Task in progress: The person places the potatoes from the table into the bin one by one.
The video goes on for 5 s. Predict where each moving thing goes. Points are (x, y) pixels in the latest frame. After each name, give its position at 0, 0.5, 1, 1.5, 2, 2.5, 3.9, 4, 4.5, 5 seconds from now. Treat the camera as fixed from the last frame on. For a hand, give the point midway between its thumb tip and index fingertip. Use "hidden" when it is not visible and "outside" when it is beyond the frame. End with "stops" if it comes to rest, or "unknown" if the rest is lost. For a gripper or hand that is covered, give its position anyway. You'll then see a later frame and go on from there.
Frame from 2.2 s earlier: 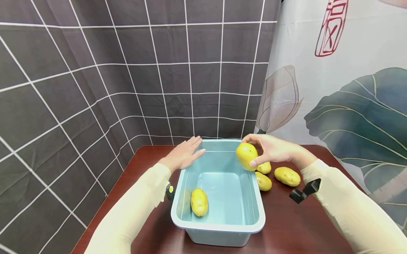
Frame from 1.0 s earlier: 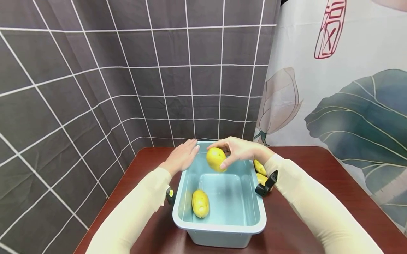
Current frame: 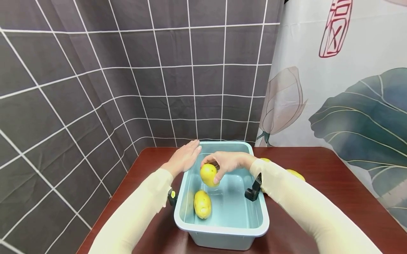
yellow potato: (209, 175) (205, 179) (205, 180) (204, 184) (221, 196) stops
right hand: (209, 177) (206, 181) (204, 181) (203, 184) (203, 184) (204, 181) (242, 153) (248, 152) (274, 148) (290, 150)

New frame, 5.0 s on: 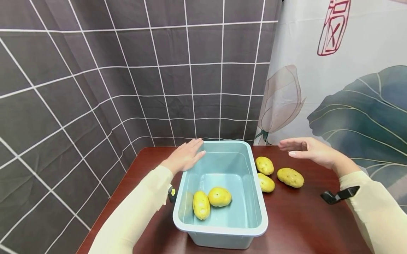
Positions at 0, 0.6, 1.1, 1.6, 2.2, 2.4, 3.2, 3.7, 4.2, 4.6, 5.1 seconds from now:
yellow potato: (291, 178) (291, 178) (291, 178) (291, 178) (291, 178) (291, 177) (291, 176) (290, 176) (290, 173) (289, 168) (285, 162)
right hand: (289, 149) (303, 157) (304, 165) (304, 170) (299, 172) (297, 172) (293, 175) (293, 175) (293, 171) (293, 167) (288, 161)

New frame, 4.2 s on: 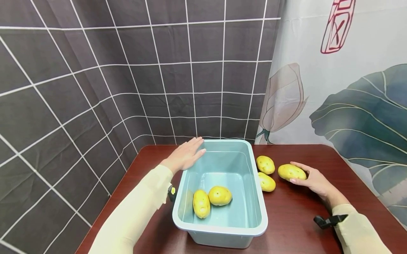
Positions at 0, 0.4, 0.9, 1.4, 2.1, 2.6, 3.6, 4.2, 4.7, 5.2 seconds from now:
yellow potato: (292, 173) (291, 168) (287, 162) (279, 156) (267, 153) (255, 149) (227, 142) (216, 148) (213, 156) (205, 174)
right hand: (295, 171) (294, 167) (289, 161) (282, 156) (269, 152) (256, 148) (228, 140) (217, 148) (213, 156) (206, 174)

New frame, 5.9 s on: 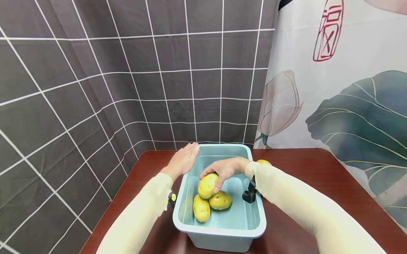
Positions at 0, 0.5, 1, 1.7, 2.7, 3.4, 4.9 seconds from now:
right hand: (209, 187) (209, 186) (208, 183) (207, 173) (236, 154) (260, 149) (275, 170)

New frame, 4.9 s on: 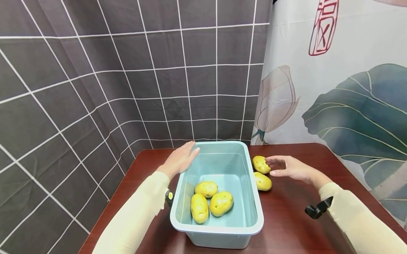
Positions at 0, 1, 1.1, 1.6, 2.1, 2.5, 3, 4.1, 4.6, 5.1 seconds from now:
yellow potato: (263, 182) (263, 182) (263, 182) (263, 182) (270, 182) (270, 183) (270, 182) (270, 183) (271, 177) (271, 170)
right hand: (272, 167) (266, 182) (266, 181) (267, 181) (277, 183) (277, 182) (273, 180) (271, 182) (272, 176) (273, 168)

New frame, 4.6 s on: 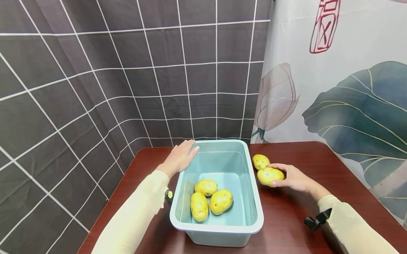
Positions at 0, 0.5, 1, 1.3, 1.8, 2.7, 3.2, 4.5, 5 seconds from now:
yellow potato: (271, 176) (271, 169) (267, 153) (261, 146) (247, 143) (223, 146) (214, 153) (212, 175) (213, 175)
right hand: (272, 175) (273, 167) (268, 152) (262, 145) (247, 142) (223, 147) (214, 155) (213, 176) (213, 176)

